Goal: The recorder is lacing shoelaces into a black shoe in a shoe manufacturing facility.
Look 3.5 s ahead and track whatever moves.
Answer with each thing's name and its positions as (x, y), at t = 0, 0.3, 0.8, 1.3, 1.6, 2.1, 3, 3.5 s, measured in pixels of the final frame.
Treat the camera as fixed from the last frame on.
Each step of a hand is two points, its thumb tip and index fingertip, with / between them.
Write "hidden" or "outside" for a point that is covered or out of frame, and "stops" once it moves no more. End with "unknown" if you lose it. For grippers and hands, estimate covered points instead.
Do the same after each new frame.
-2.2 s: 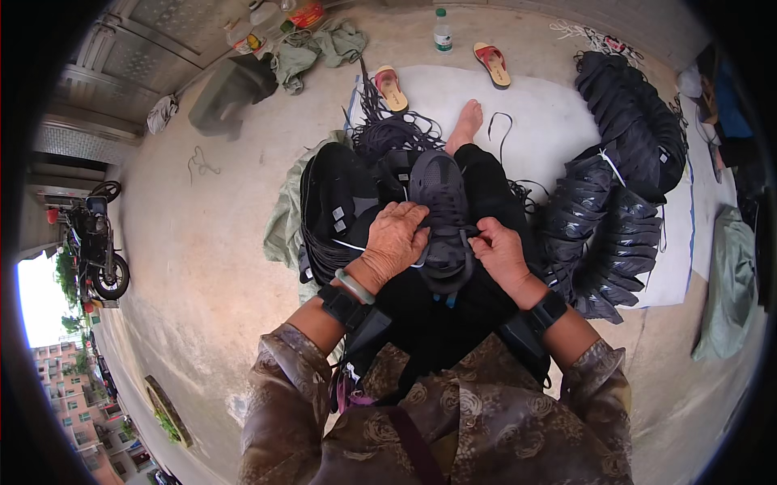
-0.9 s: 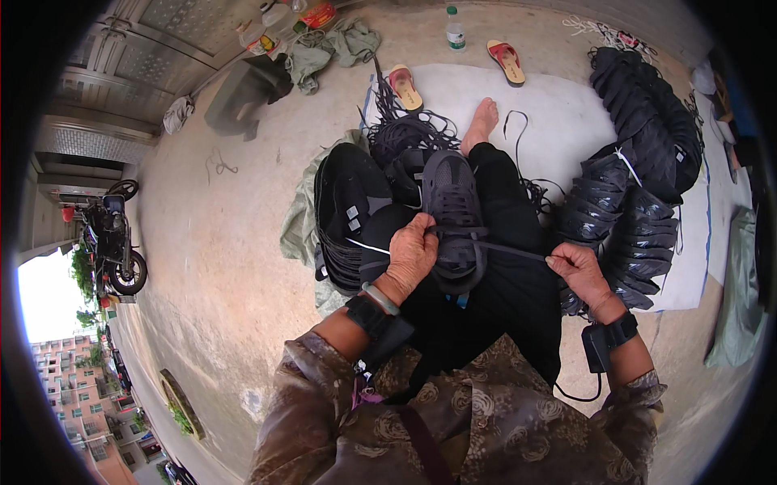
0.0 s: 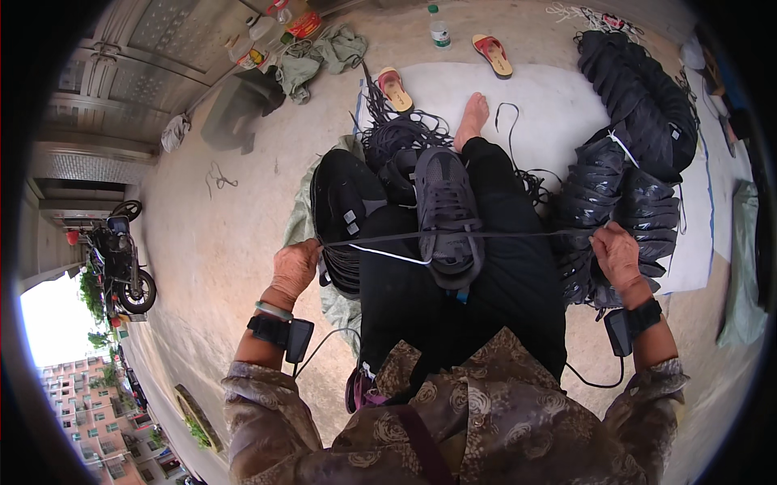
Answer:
black mesh shoe upper: (447, 218) (449, 218) (447, 209) (446, 208) (445, 210) (449, 218) (430, 216) (430, 216)
left hand: (321, 250)/(317, 249) (379, 253)/(378, 268) (464, 254)/(467, 245) (465, 250)/(467, 239) (459, 241)/(461, 239) (426, 264)/(422, 271) (404, 224)/(419, 245) (404, 231)/(422, 240)
right hand: (594, 239)/(597, 239) (511, 252)/(515, 260) (480, 226)/(481, 230) (474, 233)/(478, 238) (474, 233)/(478, 238) (498, 212)/(497, 219) (440, 250)/(437, 262) (436, 258)/(437, 273)

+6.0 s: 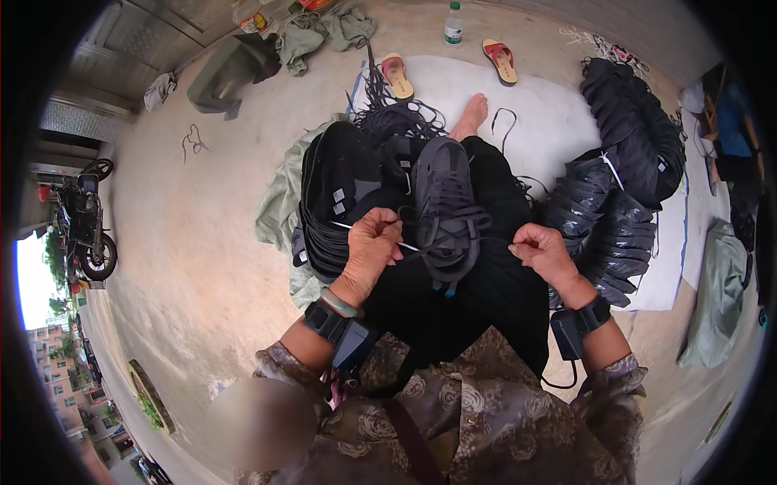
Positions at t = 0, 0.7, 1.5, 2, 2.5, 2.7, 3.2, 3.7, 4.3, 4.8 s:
black mesh shoe upper: (447, 210) (447, 210) (449, 205) (443, 208) (438, 206) (412, 183) (412, 183) (412, 183) (412, 183) hidden
black mesh shoe upper: (346, 172) (349, 174) (361, 182) (358, 186) (364, 196) (376, 190) (363, 215) (372, 223) (392, 200) (419, 197)
left hand: (394, 224)/(398, 224) (328, 191)/(316, 187) (285, 200)/(277, 227) (319, 197)/(301, 219) (352, 241)/(322, 238) (383, 236)/(337, 236) (343, 231)/(318, 225) (327, 155)/(323, 167) (326, 127)/(336, 130) (384, 244)/(385, 246)
right hand: (515, 246)/(517, 248) (518, 231)/(517, 234) (482, 229)/(492, 229) (480, 220)/(483, 226) (471, 230)/(485, 235) (395, 288)/(396, 247) (383, 272)/(380, 247) (384, 269)/(382, 264) (432, 273)/(415, 255) (443, 255)/(421, 223)

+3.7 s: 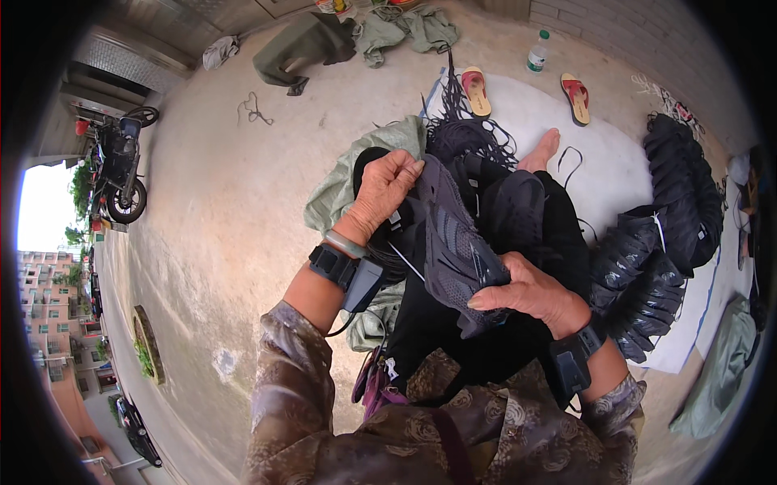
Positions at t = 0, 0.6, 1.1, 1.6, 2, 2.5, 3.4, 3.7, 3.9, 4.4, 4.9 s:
black mesh shoe upper: (459, 246) (484, 228) (503, 229) (517, 261) (515, 244) (509, 238) (507, 233) (501, 232) (501, 234) (517, 236) (517, 236)
black shoelace: hidden hidden hidden hidden hidden hidden hidden hidden (574, 268) (607, 284) (592, 293)
left hand: (418, 164)/(410, 174) (424, 135)/(431, 140) (457, 266)/(455, 267) (474, 296)/(464, 289) (489, 276)/(476, 272) (483, 278)/(473, 274) (486, 256)/(481, 244) (480, 261)/(474, 247) (482, 260)/(475, 246) (552, 296)/(573, 259) (504, 300)/(499, 305)
right hand: (474, 299)/(465, 291) (513, 310)/(497, 288) (523, 294)/(506, 258) (553, 292)/(554, 274) (551, 265)/(554, 244) (543, 266)/(540, 245) (584, 276)/(581, 272) (573, 279)/(570, 278) (578, 275)/(577, 273) (605, 294)/(607, 292) (666, 294)/(661, 300)

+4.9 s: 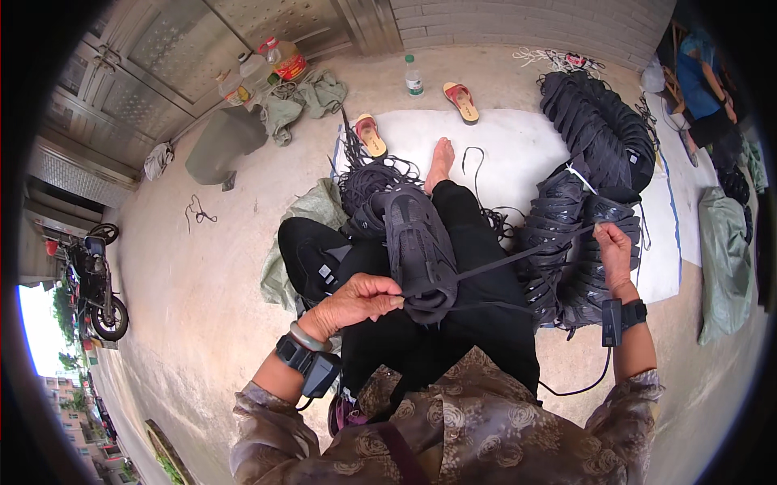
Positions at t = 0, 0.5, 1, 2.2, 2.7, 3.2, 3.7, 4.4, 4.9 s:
black shoelace: (498, 263) (430, 274) (426, 275) (459, 256) (428, 254) (419, 240) stops
left hand: (401, 300)/(403, 307) (427, 281)/(425, 277) (399, 289)/(391, 289) (391, 275)/(389, 275) (429, 267)/(424, 258) (416, 247)/(405, 241) (416, 247)/(406, 239) (412, 255)/(407, 236) (412, 252)/(409, 237)
right hand: (594, 228)/(592, 236) (436, 279)/(433, 265) (453, 268)/(467, 263) (529, 236)/(536, 238) (431, 263)/(429, 256) (433, 239)/(433, 236) (435, 240)/(437, 237) (430, 245)/(431, 243) (430, 244)/(436, 241)

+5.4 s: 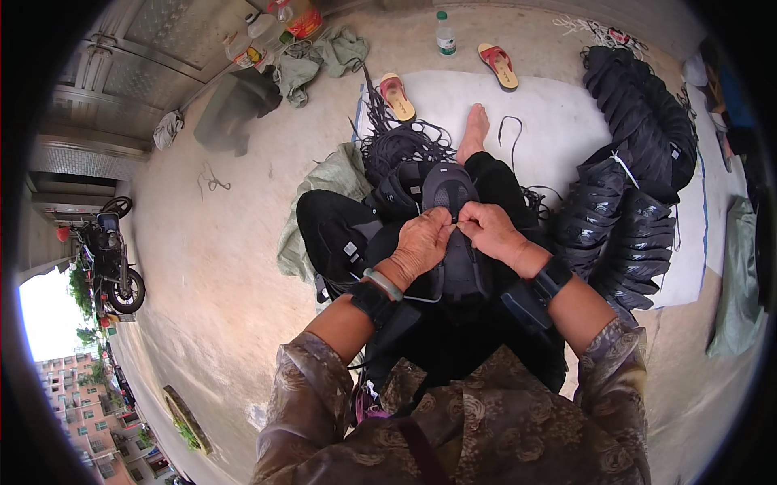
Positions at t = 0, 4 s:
black shoelace: (454, 222) (429, 228)

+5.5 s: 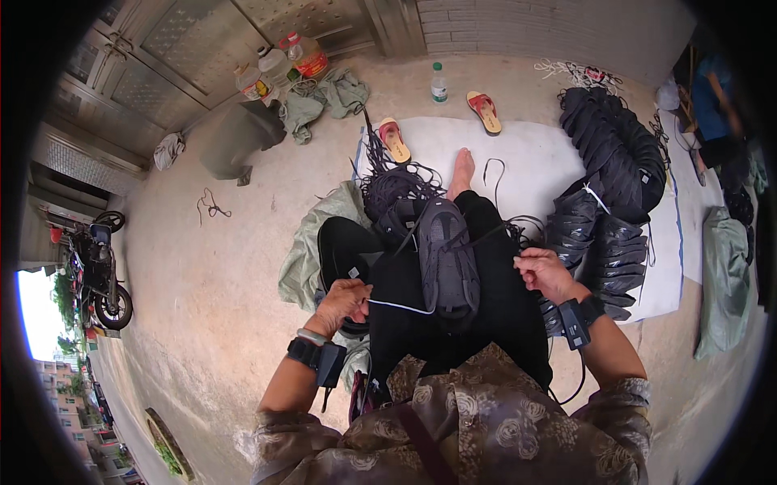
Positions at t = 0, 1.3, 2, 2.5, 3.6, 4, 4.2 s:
black shoelace: (444, 233) (474, 237) (452, 240) (448, 244) (444, 245) (438, 249) (416, 259)
left hand: (368, 284)/(365, 296) outside (132, 287)/(132, 292) (443, 297)/(443, 294) (418, 255)/(417, 256) (343, 265)/(349, 267) (415, 267)/(418, 268)
right hand: (517, 257)/(523, 260) (473, 248)/(476, 252) (476, 248)/(480, 251) (464, 248)/(468, 252) (458, 254)/(466, 255) (463, 264)/(466, 259) (447, 283)/(445, 263)

